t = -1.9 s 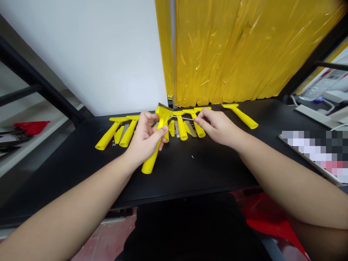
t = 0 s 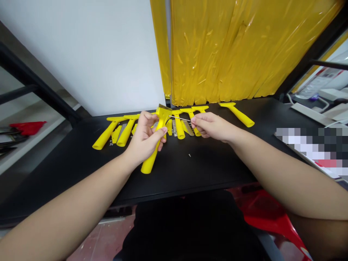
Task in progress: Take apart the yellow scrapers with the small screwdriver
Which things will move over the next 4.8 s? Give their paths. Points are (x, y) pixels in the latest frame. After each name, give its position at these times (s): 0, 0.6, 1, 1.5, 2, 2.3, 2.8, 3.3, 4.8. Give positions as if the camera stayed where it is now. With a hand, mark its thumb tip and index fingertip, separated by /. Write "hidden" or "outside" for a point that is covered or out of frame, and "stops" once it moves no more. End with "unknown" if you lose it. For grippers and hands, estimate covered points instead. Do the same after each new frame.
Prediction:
yellow scraper with blade: (156, 139) (153, 138) (153, 142) (162, 155) (165, 160) (166, 158) (163, 156) (161, 154) (156, 143)
small screwdriver: (190, 121) (188, 151) (190, 151) (195, 129) (188, 128) (192, 129) (198, 124) (199, 124) (188, 124)
tiny silver screw: (190, 155) hidden hidden hidden hidden hidden (180, 135) (176, 130) hidden
left hand: (170, 129)/(153, 122) (165, 125)/(153, 118) (167, 127)/(159, 120) (182, 141)/(175, 135) (186, 148)/(178, 139) (187, 149)/(183, 142) (182, 143)/(177, 138) (180, 140)/(170, 133) (171, 133)/(158, 123)
right hand: (187, 121)/(195, 128) (194, 156)/(189, 157) (194, 152)/(194, 154) (187, 131)/(187, 131) (182, 139)/(190, 131) (183, 143)/(190, 129) (199, 129)/(197, 126) (203, 128)/(199, 126) (187, 130)/(194, 124)

